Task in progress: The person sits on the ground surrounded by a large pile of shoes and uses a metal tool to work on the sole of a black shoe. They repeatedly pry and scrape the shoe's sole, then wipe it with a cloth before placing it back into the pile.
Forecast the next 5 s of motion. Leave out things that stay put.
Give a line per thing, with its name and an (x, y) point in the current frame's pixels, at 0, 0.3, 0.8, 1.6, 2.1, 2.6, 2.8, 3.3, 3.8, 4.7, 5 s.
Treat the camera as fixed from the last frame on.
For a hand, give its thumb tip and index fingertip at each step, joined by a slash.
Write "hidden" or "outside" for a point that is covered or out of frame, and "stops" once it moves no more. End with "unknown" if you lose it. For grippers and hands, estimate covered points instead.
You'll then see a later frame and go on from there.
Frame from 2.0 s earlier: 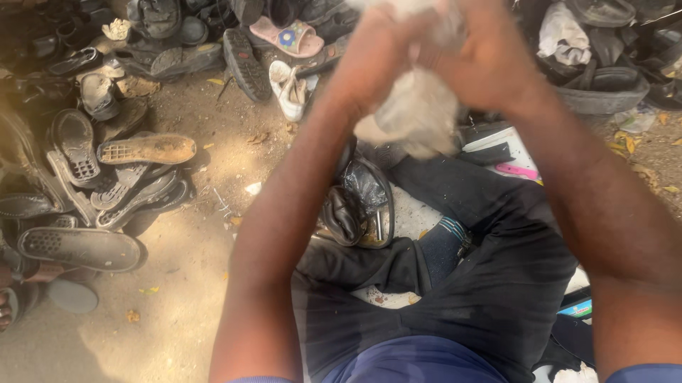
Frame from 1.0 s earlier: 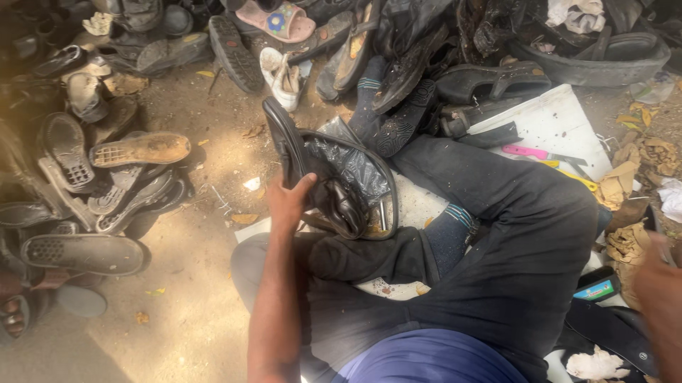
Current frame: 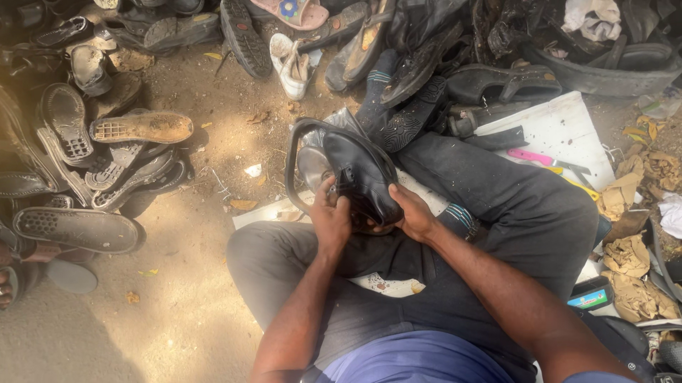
polished black lace-up shoe: (362, 179) (360, 165) (371, 170) (385, 172) (373, 165) (360, 163) (353, 159) (236, 159) (239, 130) (248, 127) (247, 129)
left hand: (345, 196)/(335, 174) (356, 196)/(340, 171) (368, 195)/(355, 172) (380, 198)/(353, 175) (387, 209)/(342, 174) (371, 201)/(332, 171) (364, 194)/(324, 167) (219, 163)/(245, 145) (235, 153)/(257, 134) (264, 146)/(263, 132) (260, 153)/(270, 129)
right hand: (392, 186)/(378, 186) (376, 215)/(383, 185) (402, 199)/(398, 181) (403, 191)/(399, 185) (417, 179)/(409, 169) (406, 191)/(405, 169) (405, 193)/(403, 172) (398, 197)/(395, 179) stops

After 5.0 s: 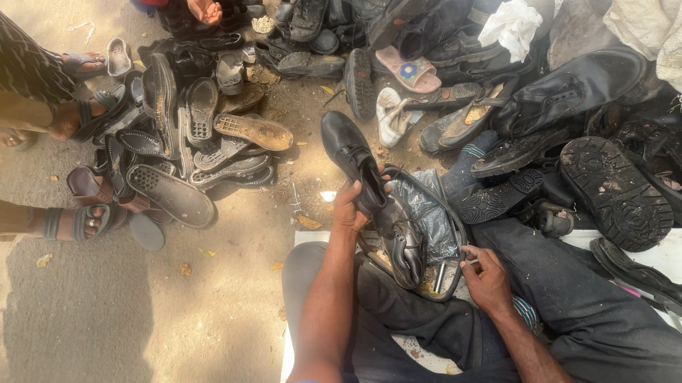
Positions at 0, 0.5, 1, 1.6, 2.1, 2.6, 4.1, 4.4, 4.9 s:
polished black lace-up shoe: (354, 160) (347, 176) (255, 29) (259, 43) (262, 54) hidden hidden hidden hidden
dusty worn black shoe: (403, 245) (403, 245) (403, 245) (405, 237) (340, 204) (381, 220) (363, 243) (363, 243) (369, 228)
black rubber loop: (412, 234) (416, 234) (413, 235) (416, 229) (430, 238) (560, 295) hidden hidden hidden
dark shiny plastic packet: (428, 215) (428, 215) (428, 215) (428, 215) (428, 215) (428, 215) (405, 187) (433, 230) (473, 305)
left hand: (359, 182)/(372, 166) (337, 174)/(353, 174) (275, 66)/(297, 65) (394, 215)/(363, 205) (324, 189)/(319, 181) (373, 205)/(345, 186) (363, 188)/(364, 178) (402, 200)/(410, 199) (365, 186)/(368, 187)
right hand: (463, 263)/(463, 248) (464, 264)/(464, 248) (463, 265)/(463, 249) (449, 268)/(451, 254) (463, 263)/(472, 239) (617, 299)/(607, 266) (529, 98)/(568, 34) (474, 258)/(468, 248) (461, 289)/(446, 285)

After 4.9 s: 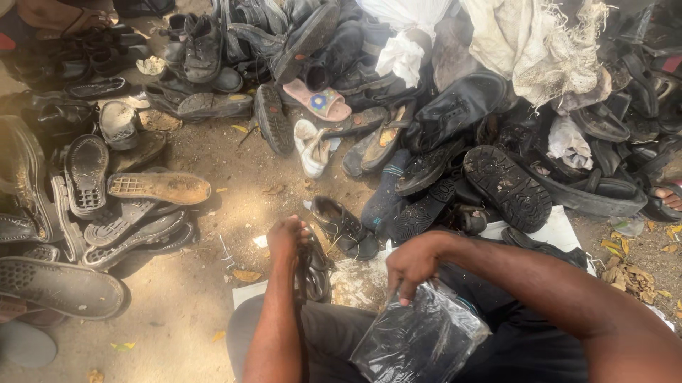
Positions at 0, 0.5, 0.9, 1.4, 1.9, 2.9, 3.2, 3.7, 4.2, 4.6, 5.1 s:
dusty worn black shoe: (307, 261) (311, 263) (311, 249) (312, 250) (321, 255) (322, 248) (322, 246) stops
knife with silver and yellow handle: (392, 287) (392, 287) (392, 287) (403, 266) (412, 264) (402, 291) (402, 286) (394, 283) (389, 285) (385, 286) (392, 284)
left hand: (294, 219)/(297, 219) (300, 220)/(303, 219) (310, 230)/(304, 232) (310, 242)/(300, 241) (338, 259)/(321, 246) (338, 258)/(333, 254) (339, 257)/(330, 250) (340, 250)/(329, 247) stops
right hand: (405, 305)/(391, 303) (582, 88)/(602, 56) (406, 308)/(405, 294) (395, 287)/(400, 271) (405, 285)/(411, 283) (408, 300)/(407, 296) (406, 296)/(406, 291) (403, 296)/(403, 293) (399, 298)/(401, 295) (396, 296)/(398, 297) (402, 296)/(401, 294)

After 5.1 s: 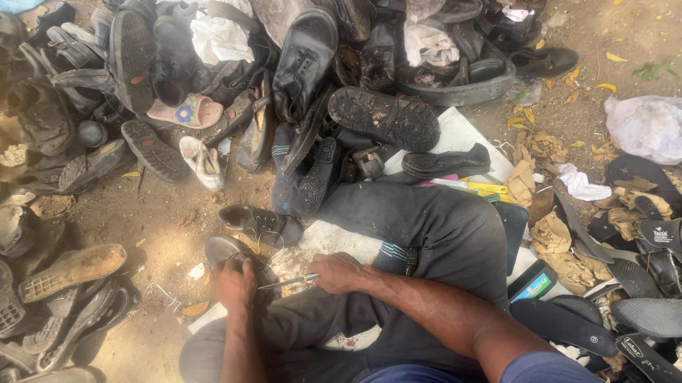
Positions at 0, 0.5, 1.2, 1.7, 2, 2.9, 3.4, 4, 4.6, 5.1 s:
knife with silver and yellow handle: (292, 281) (425, 94) (446, 4) (303, 20) hidden hidden hidden outside (420, 126) (327, 89)
crumpled brown-stained paper: (424, 9) (424, 9) outside outside outside outside stops
stained white rag: hidden hidden hidden hidden hidden (456, 36) (445, 57) stops
right hand: (316, 281)/(317, 278) (421, 74)/(412, 74) (442, 19)/(439, 15) (314, 32)/(310, 32) outside (497, 23)/(507, 24) outside outside (417, 120)/(411, 122) (225, 33)/(240, 22)

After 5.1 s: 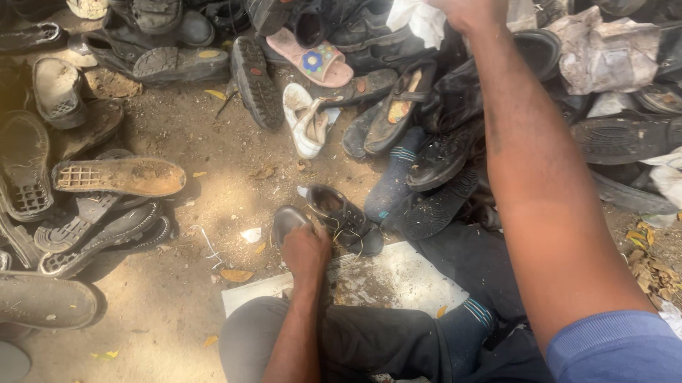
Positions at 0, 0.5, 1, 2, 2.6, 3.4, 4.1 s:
dusty worn black shoe: (298, 236) (300, 236) (302, 233) (300, 230) (303, 230) (313, 256) (343, 260)
knife with silver and yellow handle: (496, 114) (424, 34) (452, 31) (529, 21) (568, 73) (395, 281) (405, 286)
white sack with blue stripes: hidden outside outside outside (464, 13) stops
left hand: (319, 228)/(313, 235) (319, 227)/(316, 235) (328, 222)/(318, 230) (328, 218)/(321, 228) (329, 217)/(322, 226) (338, 256)/(324, 256) (349, 297)/(339, 269)
right hand: (432, 3)/outside (443, 57)/(450, 54) unknown

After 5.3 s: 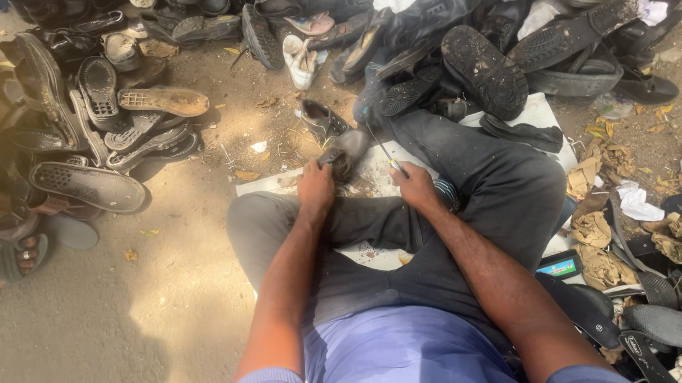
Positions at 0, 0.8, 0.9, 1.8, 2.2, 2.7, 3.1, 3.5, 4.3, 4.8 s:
dusty worn black shoe: (341, 156) (336, 138) (334, 139) (328, 135) (331, 137) (332, 132) (333, 133) (334, 132) (340, 133) (353, 140)
knife with silver and yellow handle: (390, 159) (389, 153) (383, 151) (338, 147) (333, 142) (334, 148) (335, 153) (336, 157) (342, 171) (357, 161)
left hand: (329, 175)/(327, 171) (322, 151)/(318, 145) (325, 153)/(320, 145) (322, 157)/(320, 152) (325, 160)/(326, 151) (326, 158)/(326, 154) (326, 160)/(327, 155) (325, 155)/(321, 149) (334, 154)/(333, 151) (353, 159)/(354, 156)
right hand: (391, 170)/(393, 171) (393, 170)/(392, 175) (387, 172)/(388, 172) (356, 158)/(357, 152) (347, 153)/(351, 155) (347, 163)/(351, 158) (352, 172)/(353, 163) (350, 170)/(350, 159) (350, 186)/(351, 189) (359, 176)/(361, 181)

